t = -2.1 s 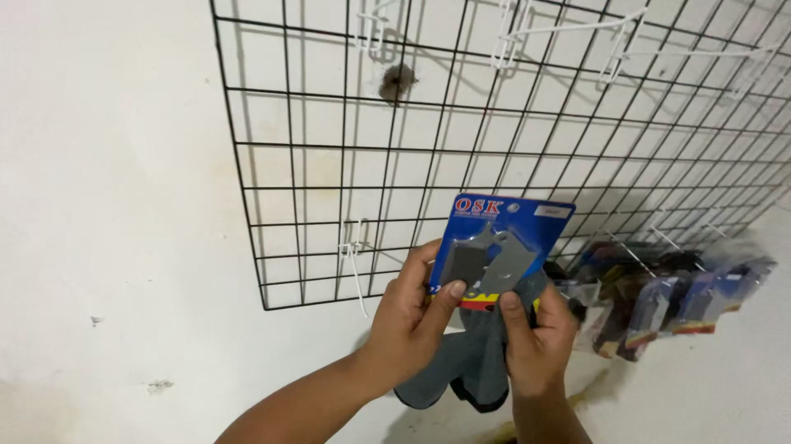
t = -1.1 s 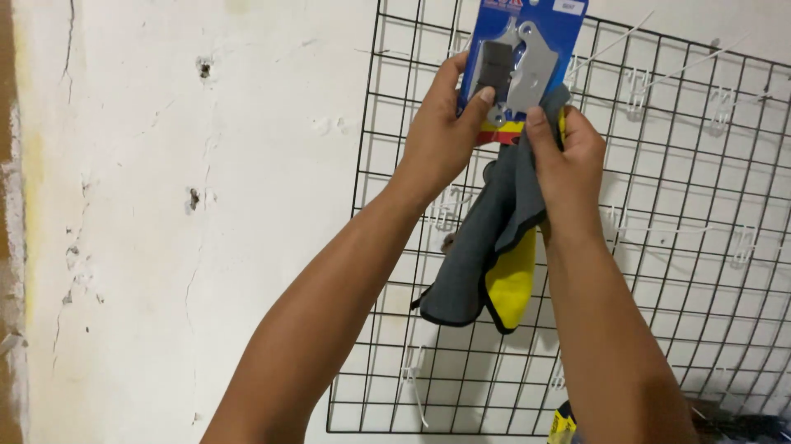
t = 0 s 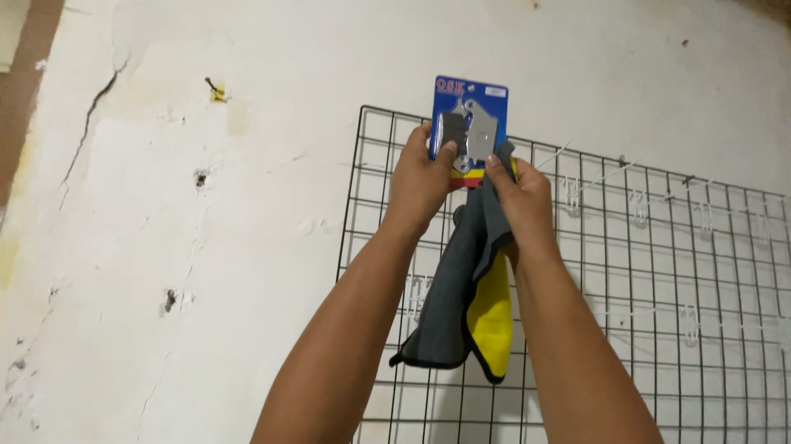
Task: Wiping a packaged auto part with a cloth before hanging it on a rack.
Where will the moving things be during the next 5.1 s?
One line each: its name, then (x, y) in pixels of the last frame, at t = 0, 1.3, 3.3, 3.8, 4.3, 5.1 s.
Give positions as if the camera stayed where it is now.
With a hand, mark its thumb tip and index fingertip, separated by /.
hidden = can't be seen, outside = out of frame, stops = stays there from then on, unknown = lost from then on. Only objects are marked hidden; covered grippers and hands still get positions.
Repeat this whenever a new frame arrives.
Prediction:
blue OSK brake pad package: (468, 130) (445, 164) hidden hidden hidden hidden
gray and yellow cloth: (470, 284) (476, 322) hidden outside outside hidden
left hand: (450, 143)/(440, 127) (432, 171)/(406, 138) unknown
right hand: (486, 157)/(488, 178) (461, 187)/(469, 204) unknown

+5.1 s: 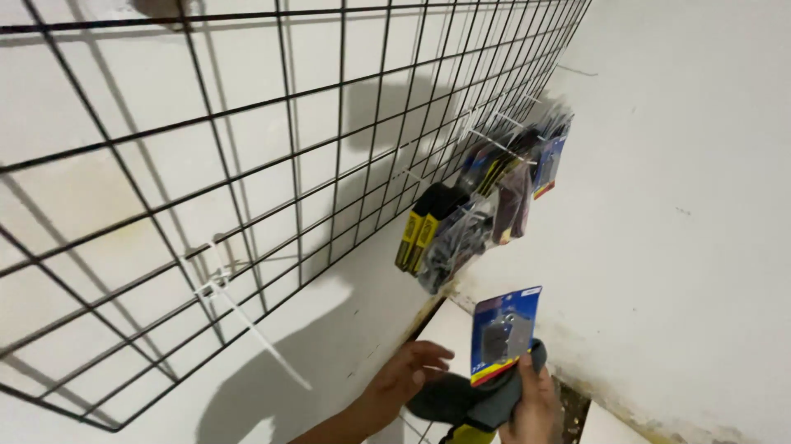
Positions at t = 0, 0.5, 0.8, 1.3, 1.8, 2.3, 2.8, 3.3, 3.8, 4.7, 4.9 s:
blue OSK brake pad package: (504, 335) (355, 432) outside outside outside outside outside outside outside outside outside
gray and yellow cloth: (480, 401) outside outside outside outside outside outside outside outside outside outside
left hand: (421, 367)/(441, 351) (381, 394)/(421, 385) (330, 396)/(389, 377) (328, 387)/(398, 360) (333, 382)/(395, 352) (307, 398)/(355, 368) (309, 408)/(362, 378) (345, 412)/(398, 381) (367, 399)/(424, 387) (385, 397)/(418, 401) (371, 397)/(399, 400)
right hand: (528, 360)/(516, 347) outside outside outside outside outside outside outside outside/(458, 443) outside/(453, 429) outside/(438, 426)

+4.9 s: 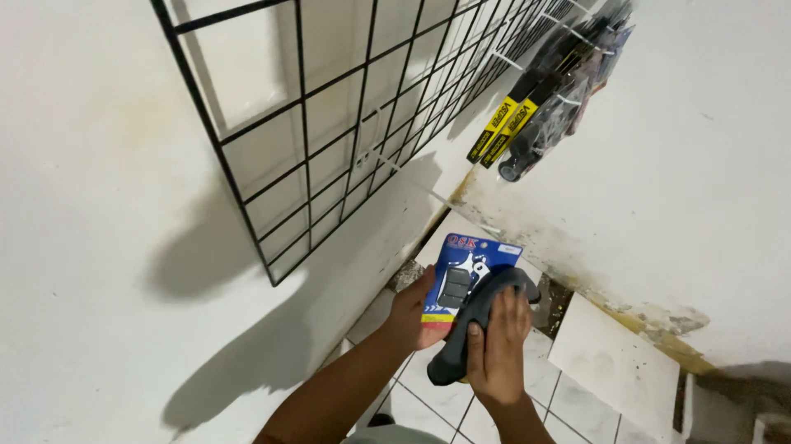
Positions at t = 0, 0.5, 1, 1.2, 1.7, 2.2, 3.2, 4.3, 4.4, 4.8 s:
blue OSK brake pad package: (470, 284) (446, 269) (440, 267) (439, 267) (417, 259) (425, 274) (448, 306) (447, 285) (442, 283) (438, 281)
gray and yellow cloth: (478, 321) (441, 322) (446, 310) (443, 307) (430, 313) (434, 323) (466, 334) (437, 342) (435, 351) (432, 340)
left hand: (431, 271)/(459, 272) (414, 255)/(447, 258) (407, 257)/(432, 251) (402, 253)/(434, 248) (381, 249)/(407, 250) (390, 259)/(417, 260) (437, 331)/(445, 308) (430, 309)/(431, 277) (426, 306)/(423, 274) (420, 302)/(411, 266)
right hand: (472, 328)/(495, 292) (448, 331)/(468, 293) (448, 317)/(467, 276) (445, 314)/(462, 279) (424, 325)/(437, 291) (437, 329)/(448, 297) (490, 303)/(495, 275) (497, 303)/(491, 297) (481, 308)/(481, 297) (474, 305)/(475, 290)

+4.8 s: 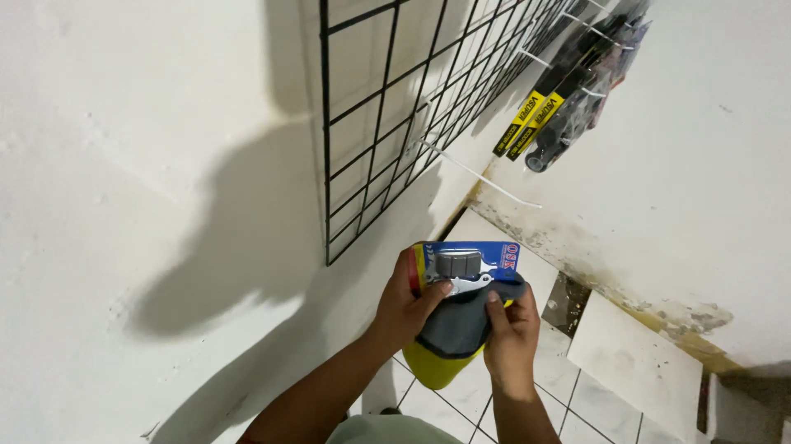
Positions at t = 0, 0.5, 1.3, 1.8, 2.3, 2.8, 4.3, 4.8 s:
blue OSK brake pad package: (465, 270) (454, 267) (460, 267) (453, 258) (451, 266) (453, 270) (447, 273) (454, 269)
gray and yellow cloth: (455, 331) (451, 319) (458, 314) (447, 322) (454, 321) (456, 321) (462, 313) (463, 319)
left hand: (447, 290)/(438, 256) (436, 284)/(422, 254) (438, 288)/(413, 231) (433, 285)/(402, 229) (428, 290)/(399, 233) (430, 294)/(400, 237) (432, 293)/(408, 237) (438, 291)/(423, 232)
right hand: (497, 297)/(498, 283) (489, 284)/(488, 277) (491, 283)/(487, 280) (472, 291)/(476, 270) (481, 285)/(479, 277) (488, 284)/(486, 278) (486, 272)/(486, 271) (489, 281)/(491, 277)

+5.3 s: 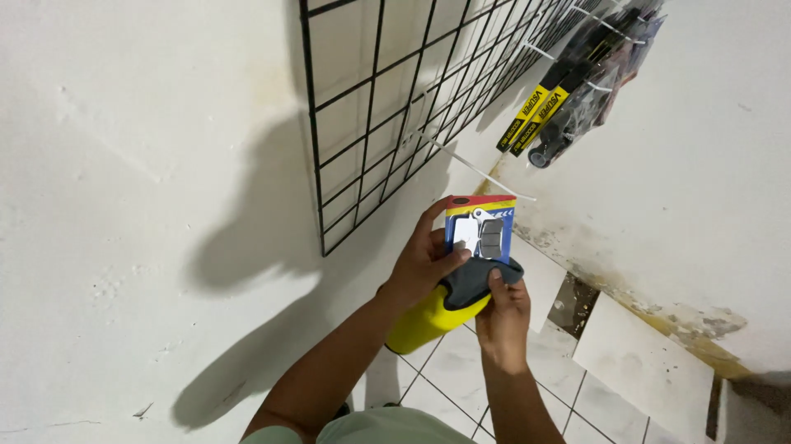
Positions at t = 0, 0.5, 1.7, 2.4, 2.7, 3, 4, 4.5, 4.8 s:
blue OSK brake pad package: (478, 234) (485, 239) (487, 249) (494, 244) (488, 250) (481, 251) (473, 270) (459, 258) (458, 256)
gray and yellow cloth: (451, 302) (462, 298) (461, 305) (472, 308) (477, 306) (470, 302) (466, 320) (448, 325) (450, 328)
left hand: (467, 253)/(443, 197) (468, 256)/(456, 196) (459, 263)/(456, 215) (465, 259)/(459, 207) (460, 263)/(456, 212) (453, 268)/(446, 217) (447, 290)/(439, 240) (438, 271)/(425, 221) (437, 270)/(423, 219)
right hand: (498, 271)/(496, 275) (508, 267)/(509, 271) (513, 268)/(511, 270) (518, 268)/(517, 270) (517, 261)/(519, 264) (507, 264)/(508, 268) (504, 273)/(503, 281) (477, 288)/(478, 295) (479, 297)/(481, 303)

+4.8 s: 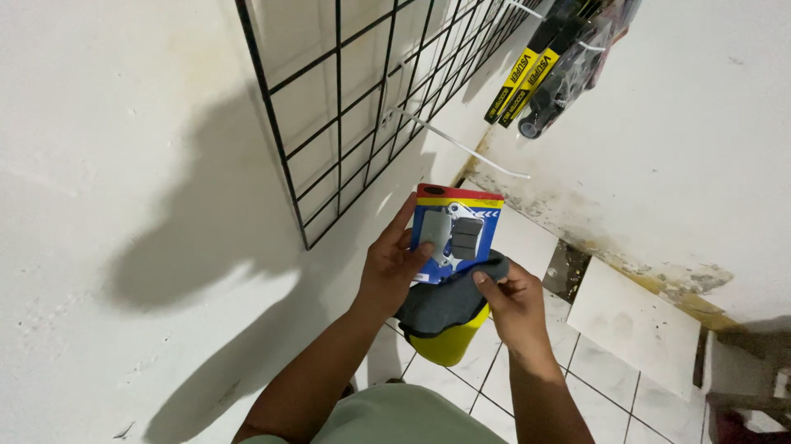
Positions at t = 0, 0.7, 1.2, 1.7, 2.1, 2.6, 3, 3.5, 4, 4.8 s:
blue OSK brake pad package: (452, 234) (463, 247) (468, 244) (477, 257) (463, 249) (466, 246) (473, 253) (455, 238) (465, 256) (458, 258)
gray and yellow cloth: (447, 308) (464, 301) (462, 311) (478, 302) (459, 312) (464, 311) (474, 302) (452, 313) (466, 308) (454, 312)
left hand: (431, 250)/(414, 198) (437, 263)/(425, 211) (444, 259)/(428, 205) (450, 272)/(442, 221) (440, 262)/(426, 211) (442, 260)/(431, 205) (443, 273)/(437, 222) (433, 253)/(418, 200) (438, 276)/(438, 222) (438, 274)/(428, 221)
right hand: (475, 275)/(478, 281) (486, 266)/(489, 269) (486, 273)/(489, 278) (511, 257)/(510, 263) (481, 269)/(483, 277) (482, 269)/(487, 278) (505, 253)/(506, 263) (472, 274)/(475, 288) (496, 269)/(490, 265) (482, 281)/(478, 275)

